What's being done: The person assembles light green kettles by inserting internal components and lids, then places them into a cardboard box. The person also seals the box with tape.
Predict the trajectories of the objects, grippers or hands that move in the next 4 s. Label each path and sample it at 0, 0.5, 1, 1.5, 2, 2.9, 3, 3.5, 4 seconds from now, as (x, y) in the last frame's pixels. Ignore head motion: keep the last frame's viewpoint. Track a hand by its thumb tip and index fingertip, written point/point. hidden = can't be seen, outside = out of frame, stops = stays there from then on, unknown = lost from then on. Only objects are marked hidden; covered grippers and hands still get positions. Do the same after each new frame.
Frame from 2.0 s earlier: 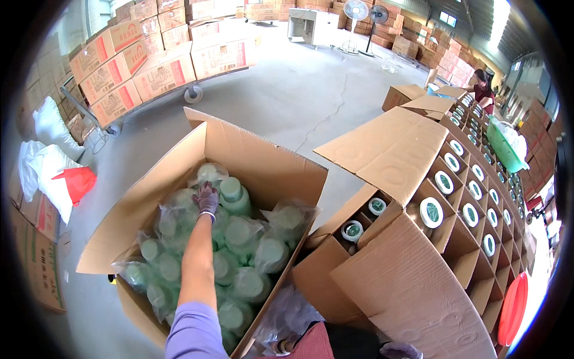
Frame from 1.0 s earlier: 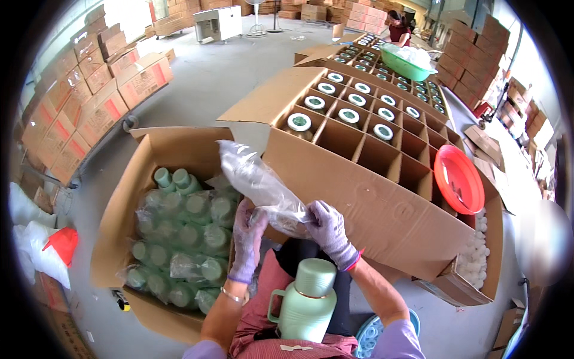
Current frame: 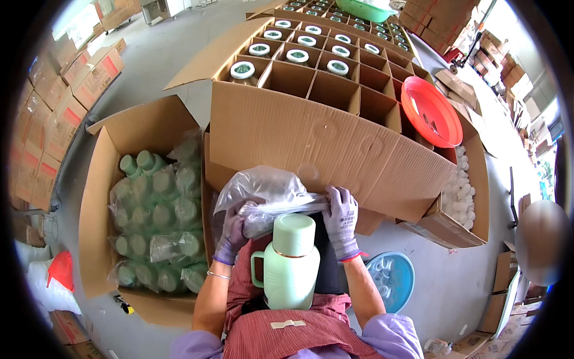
light green kettle: (291, 269) (291, 264) (289, 264) (149, 168) (170, 162) (165, 155) stops
clear plastic bag: (267, 197) (283, 244) (277, 258) (147, 172) (167, 160) (164, 154) stops
light green kettle: (153, 165) (153, 165) (153, 165) (153, 165) (153, 165) (151, 171) (145, 160) (229, 237) (297, 276)
light green cup lid: (145, 160) (145, 160) (145, 160) (145, 160) (145, 160) (144, 164) (140, 151) (203, 179) (290, 241)
left hand: (248, 213)/(260, 204) (254, 279)/(253, 260) (252, 270)/(263, 257) (173, 191)/(179, 186) (187, 169)/(186, 167) (145, 183)/(139, 179) (138, 175)/(132, 172) (207, 193)/(215, 175) (249, 225)/(285, 211)
right hand: (326, 202)/(329, 188) (320, 307)/(318, 301) (323, 311)/(319, 307) (202, 156)/(195, 148) (228, 205)/(220, 196) (246, 213)/(243, 209) (248, 217)/(239, 208) (212, 234)/(216, 154) (295, 262)/(297, 222)

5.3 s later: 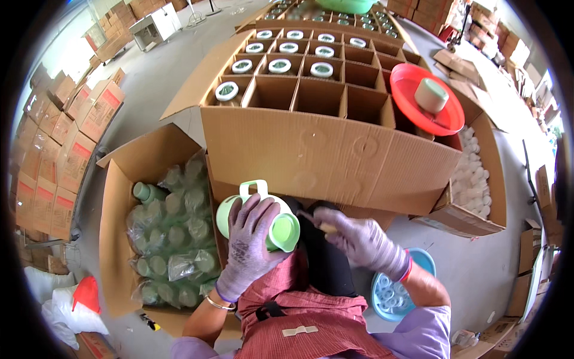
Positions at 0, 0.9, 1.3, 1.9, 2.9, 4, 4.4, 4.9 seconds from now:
light green kettle: (251, 220) (249, 226) (248, 227) (249, 227) (253, 224) (295, 206) (303, 221) (297, 269)
wooden-handled trimming knife: (325, 226) (304, 234) (297, 237) (300, 256) (282, 301) (428, 110) stops
round green kettle base with black plug: hidden hidden hidden hidden hidden (336, 170) (304, 184) (282, 231)
left hand: (286, 244)/(277, 208) (289, 244)/(277, 216) (293, 246)/(287, 221) (288, 253)/(283, 236) (268, 262)/(258, 241) (248, 254)/(245, 240) (265, 271)/(268, 262) (242, 232)/(253, 217)
right hand: (336, 225)/(329, 214) (318, 242)/(318, 231) (319, 247)/(311, 228) (308, 264)/(310, 260) (274, 272)/(261, 269) (335, 199)/(337, 179) (317, 213)/(319, 195) (335, 241)/(337, 219)

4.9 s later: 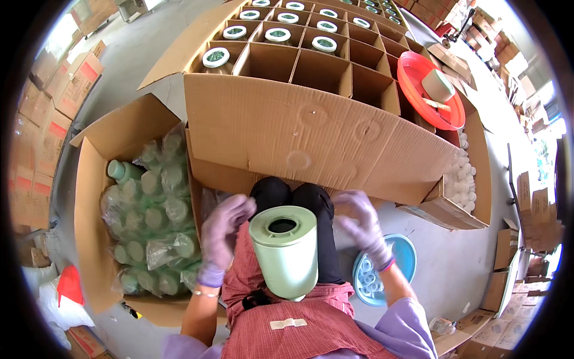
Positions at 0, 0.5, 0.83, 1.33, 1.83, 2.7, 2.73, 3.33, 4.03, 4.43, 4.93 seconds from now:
light green kettle: (287, 254) (287, 254) (287, 254) (287, 254) (281, 254) (275, 265) (275, 265) (261, 272) (233, 257) (237, 247) (249, 237)
round green kettle base with black plug: (283, 225) (283, 225) (292, 194) (304, 218) (347, 73) stops
silver glass vacuum liner: (217, 63) (217, 63) (217, 63) (217, 63) (217, 63) (243, 157) (246, 161) (218, 240) (252, 247) (251, 233) (256, 224)
left hand: (230, 218)/(242, 200) (231, 229)/(245, 203) (255, 222)/(286, 187) (283, 235)/(303, 223) (268, 199)/(270, 184) (192, 148)/(225, 128) (200, 153)/(231, 136) (209, 248)/(209, 222) (223, 271)/(221, 253) (235, 259)/(226, 238) (247, 254)/(230, 222)
right hand: (331, 229)/(332, 205) (339, 222)/(343, 195) (304, 222)/(324, 163) (310, 210)/(294, 182) (267, 63)/(273, 45) (246, 195)/(252, 137) (254, 206)/(262, 147) (314, 302)/(313, 268) (251, 280)/(246, 215) (247, 270)/(258, 208) (253, 262)/(277, 214)

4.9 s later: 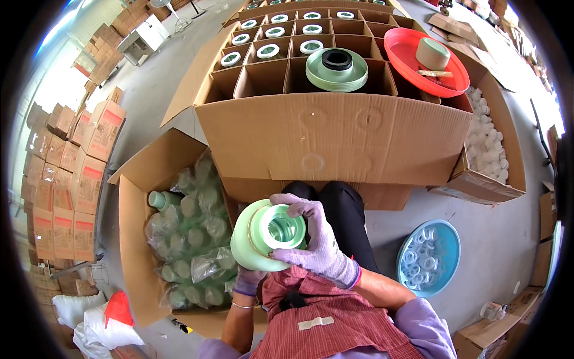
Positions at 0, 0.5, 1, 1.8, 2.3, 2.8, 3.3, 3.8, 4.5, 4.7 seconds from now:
light green kettle: (265, 237) (262, 238) (262, 238) (270, 225) (265, 232) (266, 232) (266, 232) (271, 232) (282, 224) (317, 259)
silver glass vacuum liner: (283, 228) (287, 223) (278, 223) (290, 214) hidden hidden hidden (296, 225) (313, 243) (319, 249)
left hand: (281, 258)/(262, 230) (275, 260)/(258, 240) (277, 262)/(266, 241) (279, 246)/(265, 224) (268, 255)/(251, 236) (265, 255)/(252, 238) (269, 255)/(259, 241) (270, 252)/(264, 235) (262, 221)/(265, 208) (325, 245)/(313, 234)
right hand: (271, 259)/(289, 214) (283, 219)/(289, 199) (285, 235)/(278, 192) (286, 233)/(300, 194) (291, 210)/(298, 192) (296, 204)/(297, 193) (299, 209)/(297, 199) (306, 251)/(293, 185) (331, 262)/(334, 230) (354, 186)/(354, 175)

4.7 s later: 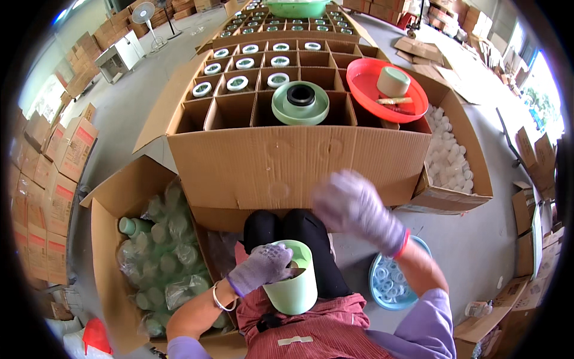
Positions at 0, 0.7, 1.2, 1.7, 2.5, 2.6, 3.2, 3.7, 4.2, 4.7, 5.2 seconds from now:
light green kettle: (290, 280) (275, 289) (275, 289) (275, 289) (289, 288) (292, 288) (314, 295) (304, 271) (305, 275) (308, 252) (303, 244)
round green kettle base with black plug: (300, 102) (248, 180) (267, 208) (290, 233) (289, 267) (292, 268) (349, 290) (356, 264) (353, 268) (359, 245) (336, 224)
silver glass vacuum liner: (291, 271) (280, 270) (280, 270) hidden hidden hidden hidden hidden hidden hidden hidden
left hand: (297, 267)/(284, 257) (266, 212)/(255, 170) (228, 198)/(267, 191) (292, 275)/(302, 243) (300, 301)/(295, 260) (317, 301)/(301, 260) (298, 278)/(297, 279) (295, 272)/(296, 257) (294, 258)/(296, 245) (296, 251)/(299, 241) (273, 230)/(276, 222)
right hand: (321, 211)/(321, 201) (260, 190)/(257, 164) (284, 222)/(257, 215) (293, 223)/(280, 217) (285, 253)/(277, 247) (285, 252)/(274, 249) (345, 292)/(340, 261) (356, 246)/(344, 232) (346, 260)/(345, 228) (350, 219)/(340, 206) (335, 216)/(325, 198)

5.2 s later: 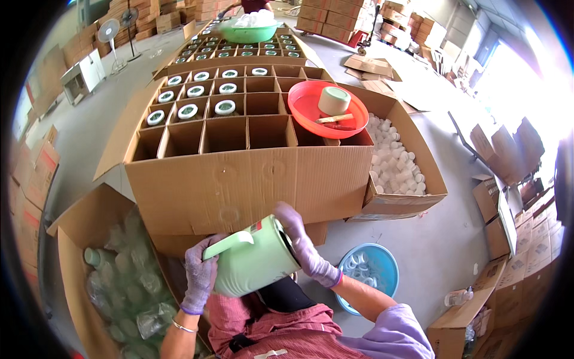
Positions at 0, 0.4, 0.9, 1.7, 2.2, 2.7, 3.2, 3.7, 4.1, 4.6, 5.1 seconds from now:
light green kettle: (251, 258) (225, 254) (215, 257) (213, 267) (242, 274) (265, 290) (287, 304) (284, 278) (224, 246) (203, 249) (183, 235)
round green kettle base with black plug: (286, 241) (247, 243) (229, 243) (235, 262) (263, 263) (266, 276) (296, 299) (285, 283) hidden hidden hidden
red-handled pronged wrench: (340, 127) (340, 127) (330, 122) (259, 250) (268, 242) (278, 215) (336, 128) stops
white plastic stopper: hidden hidden hidden hidden hidden hidden hidden hidden (309, 241) (267, 250) (223, 219)
left hand: (226, 251)/(228, 244) (186, 255)/(188, 247) (177, 253)/(182, 250) (193, 246)/(199, 250) (204, 271)/(207, 268) (224, 297)/(220, 286) (255, 313)/(248, 281) (233, 289)/(243, 265) (215, 280)/(222, 266) (218, 286)/(215, 275) (195, 271)/(198, 265)
right hand: (283, 233)/(272, 217) (285, 172)/(280, 162) (333, 135)/(333, 129) (259, 261)/(251, 260) (260, 258)/(265, 243) (286, 223)/(290, 210) (358, 104)/(361, 102) (369, 197)/(370, 192) (314, 249)/(314, 223) (268, 245)/(269, 223) (322, 97)/(338, 76)

